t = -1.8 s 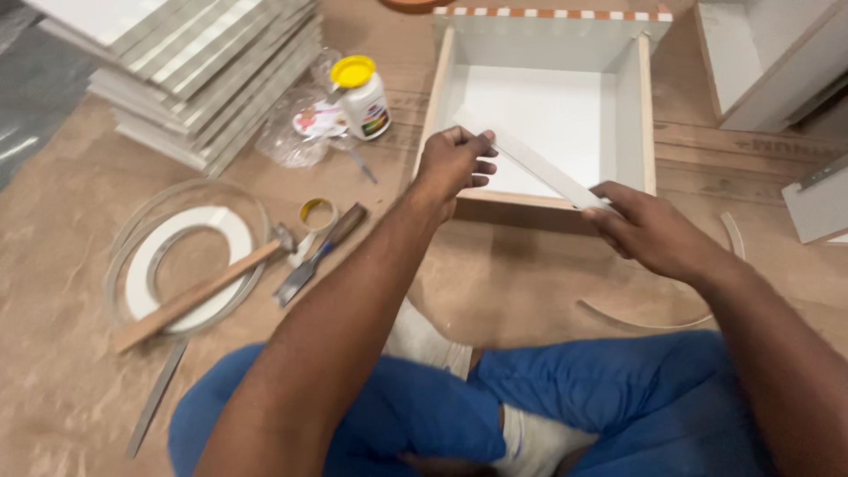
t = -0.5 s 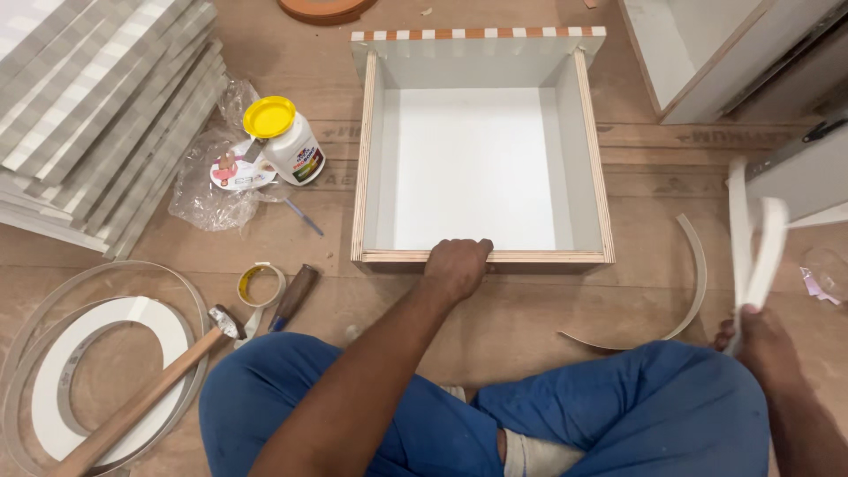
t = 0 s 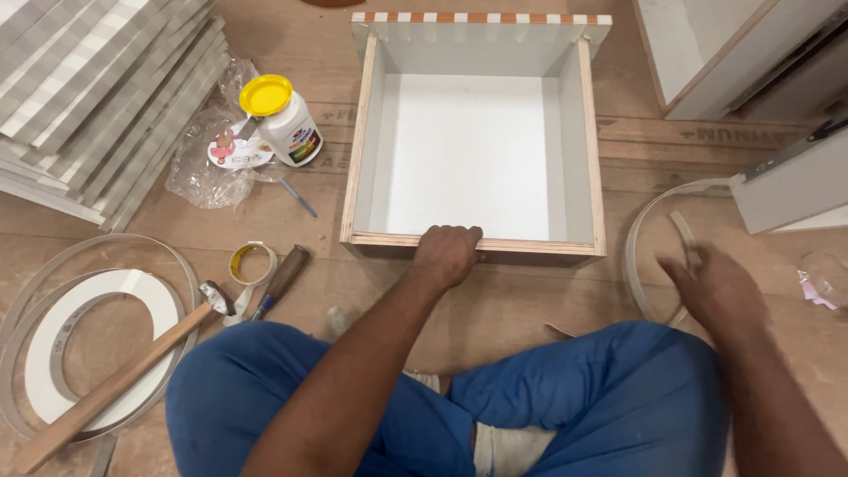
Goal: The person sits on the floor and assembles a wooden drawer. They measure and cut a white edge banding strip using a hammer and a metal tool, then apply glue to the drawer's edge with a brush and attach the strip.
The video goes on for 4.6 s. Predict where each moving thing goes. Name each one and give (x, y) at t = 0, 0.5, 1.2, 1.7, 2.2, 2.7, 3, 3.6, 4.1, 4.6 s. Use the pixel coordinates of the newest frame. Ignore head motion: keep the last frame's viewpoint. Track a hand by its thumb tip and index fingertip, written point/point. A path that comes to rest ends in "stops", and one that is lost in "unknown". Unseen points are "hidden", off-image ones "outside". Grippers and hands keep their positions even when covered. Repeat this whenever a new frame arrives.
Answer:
yellow jar lid: (266, 95) (266, 95) (266, 95) (266, 95) (266, 95) (266, 95) (266, 95) (253, 51) (385, 159) (388, 158)
small metal glue spreader: (248, 129) (248, 129) (248, 129) (248, 129) (248, 129) (248, 129) (241, 116) (229, 91) (230, 102) (231, 112)
left hand: (483, 259)/(470, 247) (476, 254)/(463, 242) (465, 259)/(447, 247) (467, 259)/(450, 247) (466, 263)/(448, 254) (415, 158)/(402, 147) (265, 105)/(228, 92) (235, 111)/(238, 117) (258, 106)/(255, 106) (222, 124)/(229, 126)
right hand: (658, 263)/(684, 251) (490, 256)/(500, 239) (488, 259)/(500, 241) (488, 255)/(503, 239) (487, 259)/(503, 245) (451, 218)/(464, 219) (400, 195)/(412, 198) (286, 80)/(282, 70) (406, 184)/(407, 174) (404, 188)/(403, 175)

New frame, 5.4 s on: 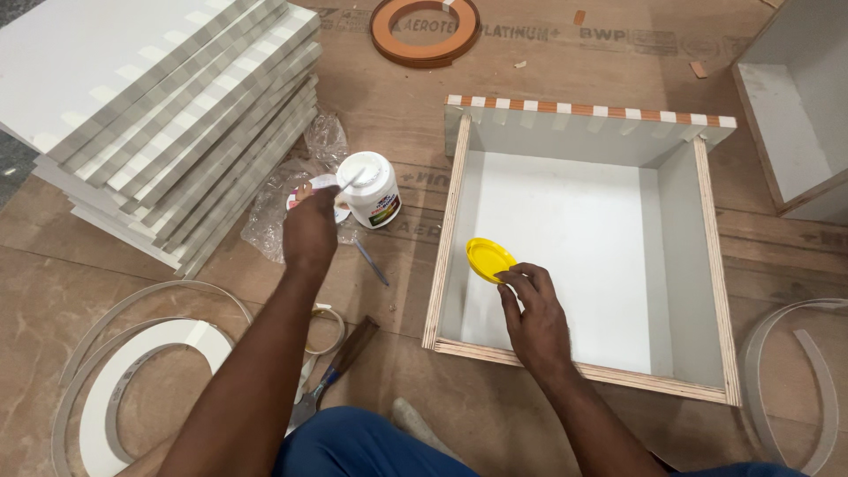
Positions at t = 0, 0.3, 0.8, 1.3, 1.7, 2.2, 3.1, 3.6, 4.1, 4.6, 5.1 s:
yellow jar lid: (492, 260) (495, 260) (499, 262) (506, 268) (502, 264) (506, 267) (513, 276) (514, 277) (509, 273) stops
small metal glue spreader: (347, 183) (338, 197) (326, 201) (411, 150) (457, 108) (460, 142) (454, 206) (452, 218) (447, 191) (448, 188) (432, 237)
left hand: (328, 202)/(335, 188) (329, 209)/(329, 204) (318, 217)/(324, 215) (402, 174)/(396, 163) (434, 134)/(439, 122) (436, 171)/(436, 155) (424, 227)/(432, 206) (419, 235)/(426, 217) (424, 200)/(429, 198) (432, 214)/(440, 194) (399, 252)/(418, 239)
right hand: (503, 290)/(504, 276) (505, 288)/(506, 274) (511, 289)/(510, 274) (514, 297)/(514, 283) (509, 299)/(511, 286) (513, 300)/(513, 286) (516, 302)/(518, 288) stops

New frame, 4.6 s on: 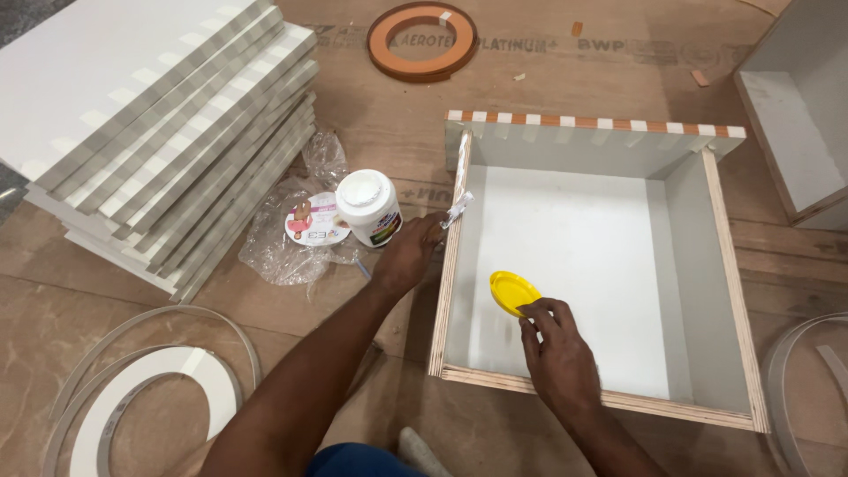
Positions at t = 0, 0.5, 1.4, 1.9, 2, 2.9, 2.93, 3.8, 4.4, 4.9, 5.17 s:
small metal glue spreader: (456, 211) (440, 258) (455, 246) (432, 273) (438, 247) (438, 268) (440, 258) (421, 348) (419, 369) (420, 360) (421, 376)
left hand: (437, 233)/(444, 213) (403, 272)/(422, 258) (439, 268)/(453, 251) (406, 277)/(421, 263) (410, 254)/(422, 241) (409, 276)/(423, 264) (413, 270)/(426, 258) (388, 353)/(405, 338) (387, 373)/(403, 361) (387, 371)/(403, 353) (388, 381)/(406, 367)

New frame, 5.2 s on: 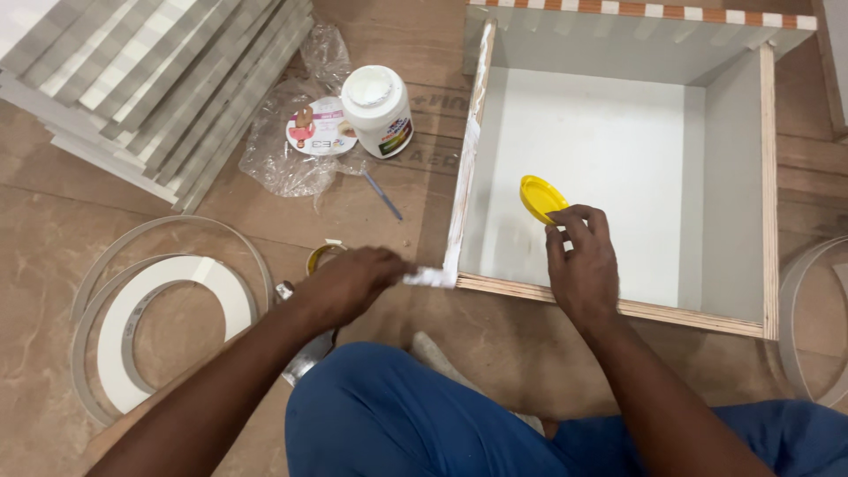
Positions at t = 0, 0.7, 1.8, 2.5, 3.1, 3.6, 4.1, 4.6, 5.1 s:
white wooden drawer: (620, 164) (620, 164) (622, 148) (647, 173) (644, 173) (645, 174) (647, 174) (647, 179) (651, 179)
yellow jar lid: (545, 200) (545, 198) (537, 226) (659, 229) (659, 227) (662, 227) stops
small metal glue spreader: (428, 277) (436, 289) (457, 46) (477, 73) (471, 68) (490, 71) (484, 84) (499, 94) (486, 68)
left hand: (395, 281)/(413, 268) (401, 293)/(422, 279) (434, 73)/(437, 55) (451, 87)/(457, 77) (444, 78)/(451, 69) (465, 80)/(472, 73) (449, 90)/(461, 83) (471, 112)/(483, 90) (459, 85)/(467, 70)
right hand: (552, 230)/(556, 218) (551, 228)/(553, 215) (549, 254)/(554, 235) (664, 259)/(683, 247) stops

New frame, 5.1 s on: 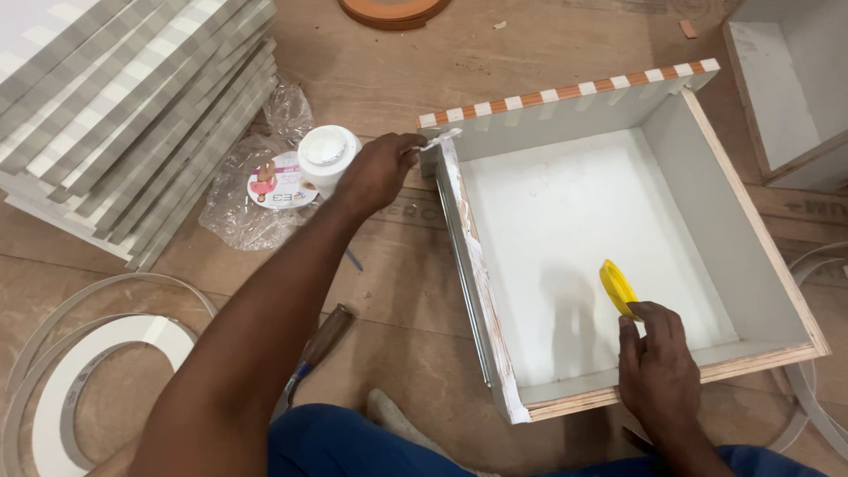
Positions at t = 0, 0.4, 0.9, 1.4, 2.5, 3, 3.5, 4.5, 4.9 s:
white wooden drawer: (602, 241) (605, 240) (605, 239) (605, 237) (611, 237) (613, 237) (614, 238) (626, 243) (625, 241)
small metal glue spreader: (440, 139) (470, 230) (453, 209) (456, 222) (490, 242) (468, 247) (485, 321) (491, 331) (487, 366)
left hand: (415, 156)/(422, 141) (446, 240)/(454, 227) (421, 221)/(432, 210) (425, 237)/(440, 222) (459, 257)/(468, 239) (441, 269)/(452, 247) (451, 336)/(469, 311) (465, 347)/(476, 323) (444, 384)/(472, 356)
right hand: (621, 324)/(634, 307) (622, 323)/(633, 305) (623, 325)/(635, 308) (623, 324)/(636, 306) (627, 323)/(635, 307) (625, 322)/(634, 307) (625, 324)/(633, 307) (610, 323)/(617, 307) (614, 324)/(620, 307)

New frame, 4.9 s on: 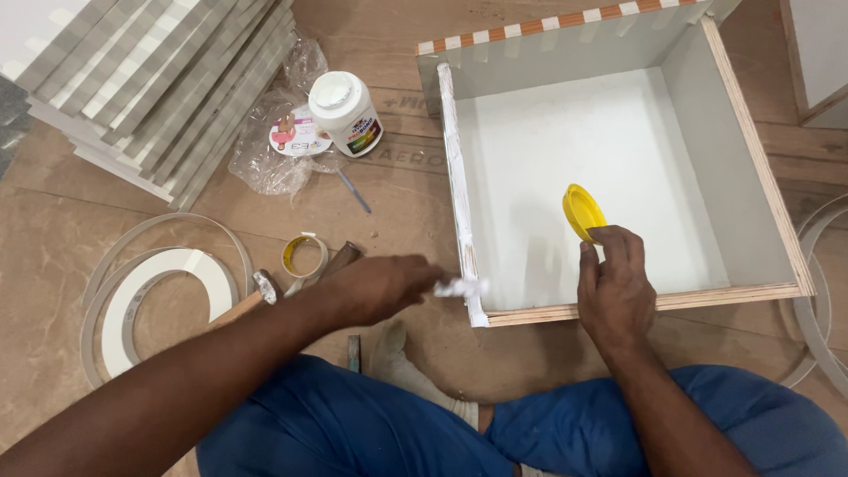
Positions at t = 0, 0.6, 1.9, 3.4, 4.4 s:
small metal glue spreader: (460, 288) (460, 275) (424, 68) (437, 71) (426, 84)
left hand: (418, 301)/(447, 278) (422, 301)/(440, 273) (401, 87)/(407, 69) (411, 89)/(422, 74) (432, 113)/(427, 105)

